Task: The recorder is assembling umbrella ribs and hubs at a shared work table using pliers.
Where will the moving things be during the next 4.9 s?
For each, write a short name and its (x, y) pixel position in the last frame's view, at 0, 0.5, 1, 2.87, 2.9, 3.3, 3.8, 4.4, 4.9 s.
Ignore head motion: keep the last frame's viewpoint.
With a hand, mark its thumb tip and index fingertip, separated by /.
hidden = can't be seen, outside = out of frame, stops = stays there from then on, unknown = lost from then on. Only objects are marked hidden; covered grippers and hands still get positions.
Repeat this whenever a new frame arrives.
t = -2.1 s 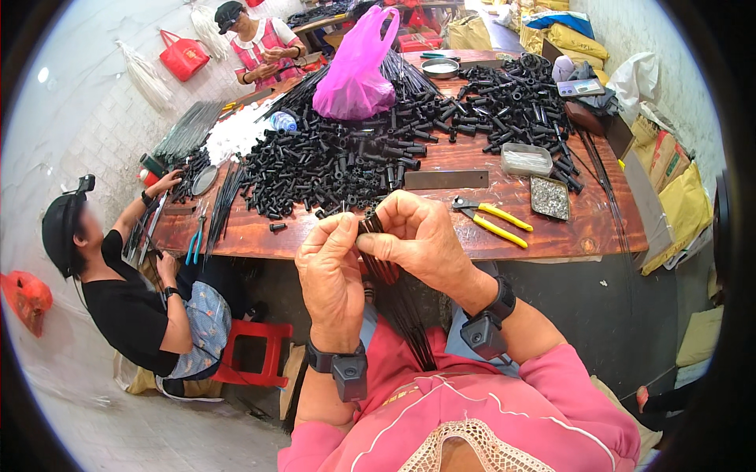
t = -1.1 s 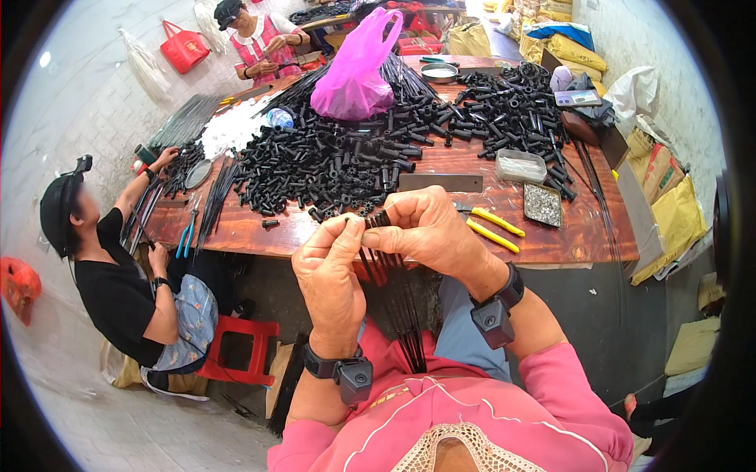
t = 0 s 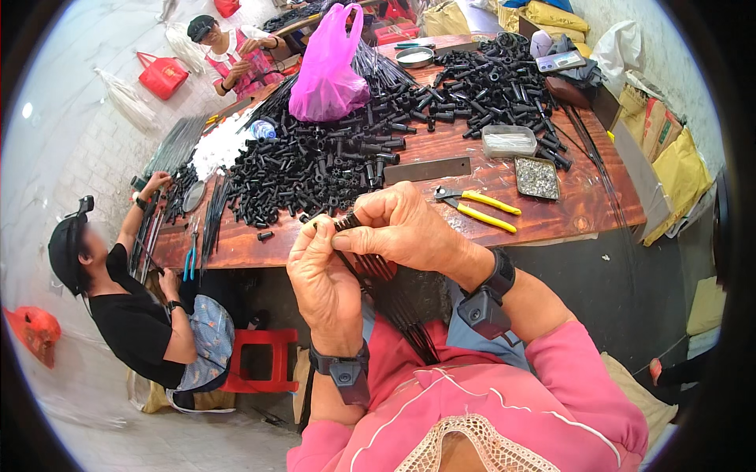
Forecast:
left hand: (324, 229)/(324, 218) (308, 220)/(317, 220) (349, 215)/(351, 198) (326, 198)/(340, 185) (325, 199)/(339, 187) (317, 203)/(317, 187) (315, 206)/(316, 190) (317, 217)/(328, 203) (324, 234)/(325, 208)
right hand: (339, 241)/(381, 242) (334, 235)/(365, 244) (357, 220)/(362, 237) (353, 241)/(363, 254) (351, 242)/(359, 254) (340, 241)/(384, 248) (337, 237)/(380, 243) (340, 248)/(364, 249) (346, 241)/(349, 252)

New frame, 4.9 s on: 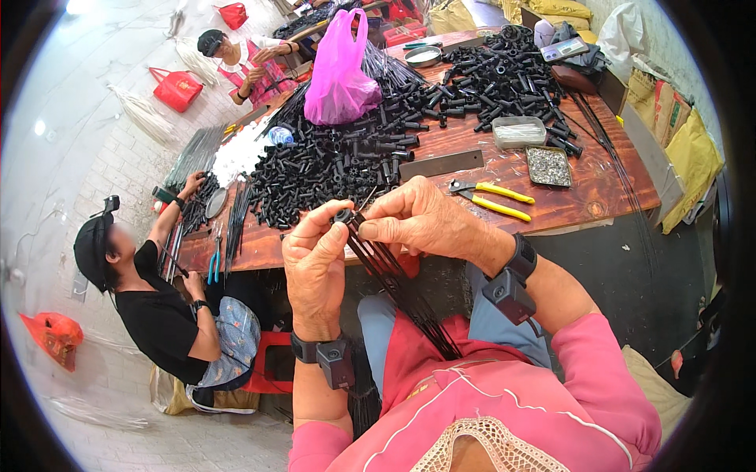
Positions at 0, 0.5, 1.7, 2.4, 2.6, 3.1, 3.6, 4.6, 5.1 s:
bundle of black umbrella ribs with hub: (398, 286) (399, 296) (415, 280) (422, 285) (419, 280) (378, 243) (404, 277) (404, 280) (371, 310)
left hand: (342, 227)/(342, 203) (329, 246)/(345, 216) (360, 224)/(364, 216) (384, 221)/(382, 208) (388, 221)/(408, 188) (344, 178)/(339, 164) (354, 243)/(408, 233) (350, 260)/(387, 256) (298, 310)/(344, 298)
right hand: (362, 231)/(366, 243) (357, 246)/(376, 257) (384, 227)/(394, 226) (400, 245)/(397, 244) (393, 235)/(389, 252) (380, 285)/(373, 270) (411, 306)/(409, 305) (413, 257)/(413, 237) (486, 216)/(494, 189)

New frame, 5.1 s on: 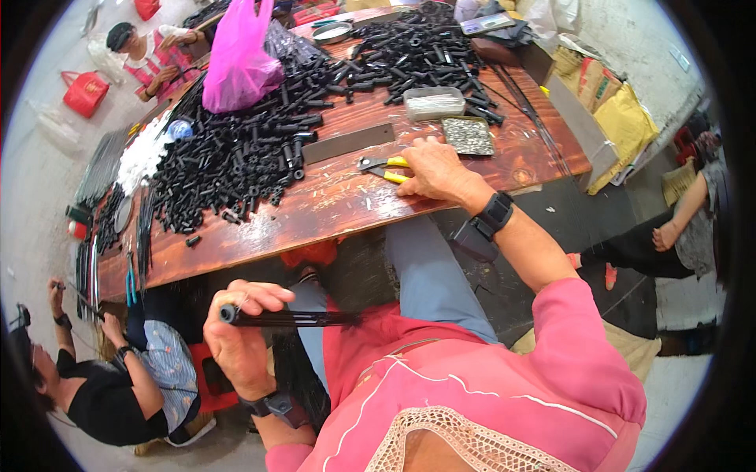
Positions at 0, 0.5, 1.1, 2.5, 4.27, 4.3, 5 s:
bundle of black umbrella ribs with hub: (289, 319) (294, 300) (306, 295) (335, 310) (305, 301) (305, 302) (313, 301)
yellow-handled end-cutting pliers: (392, 169) (352, 246) (296, 234) (388, 288) (374, 326) (366, 318) (319, 250)
left hand: (209, 334)/(258, 308) (206, 296)/(272, 259) (235, 283)/(288, 233) (353, 323)/(343, 274) (220, 270)/(300, 245) (219, 272)/(298, 247) (229, 268)/(298, 234)
right hand: (404, 193)/(410, 164) (375, 267)/(351, 248) (335, 238)/(308, 201) (426, 333)/(406, 336) (404, 361)/(365, 358) (398, 353)/(363, 345) (366, 240)/(330, 207)

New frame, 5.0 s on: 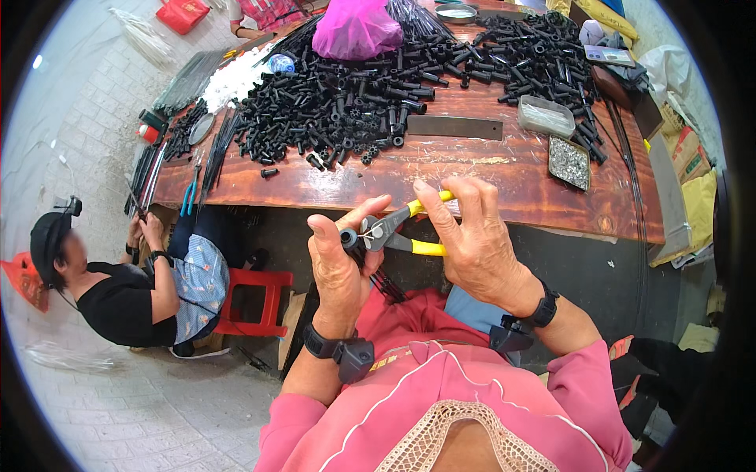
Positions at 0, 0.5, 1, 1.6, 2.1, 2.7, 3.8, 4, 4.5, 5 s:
bundle of black umbrella ribs with hub: (376, 271) (376, 274) (367, 262) (426, 249) (417, 245) (415, 252) (409, 267) (415, 266) (418, 266) (413, 261)
yellow-handled end-cutting pliers: (410, 228) (409, 230) (494, 184) (547, 136) (551, 130) (576, 121) (418, 167) (439, 160) (452, 181) (461, 187)
left hand: (305, 214)/(382, 201) (306, 219)/(379, 206) (300, 215)/(381, 202) (361, 217)/(406, 220) (346, 209)/(391, 213) (348, 218)/(394, 217) (406, 244)/(398, 199) (329, 228)/(396, 177) (348, 223)/(393, 184) (349, 215)/(399, 185)
right hand: (446, 230)/(424, 186) (432, 221)/(430, 186) (495, 204)/(502, 187) (563, 151)/(562, 148) (564, 145)/(562, 142) (569, 152)/(569, 144) (418, 231)/(411, 212) (420, 224)/(414, 200) (413, 226)/(409, 199) (413, 227)/(409, 205)

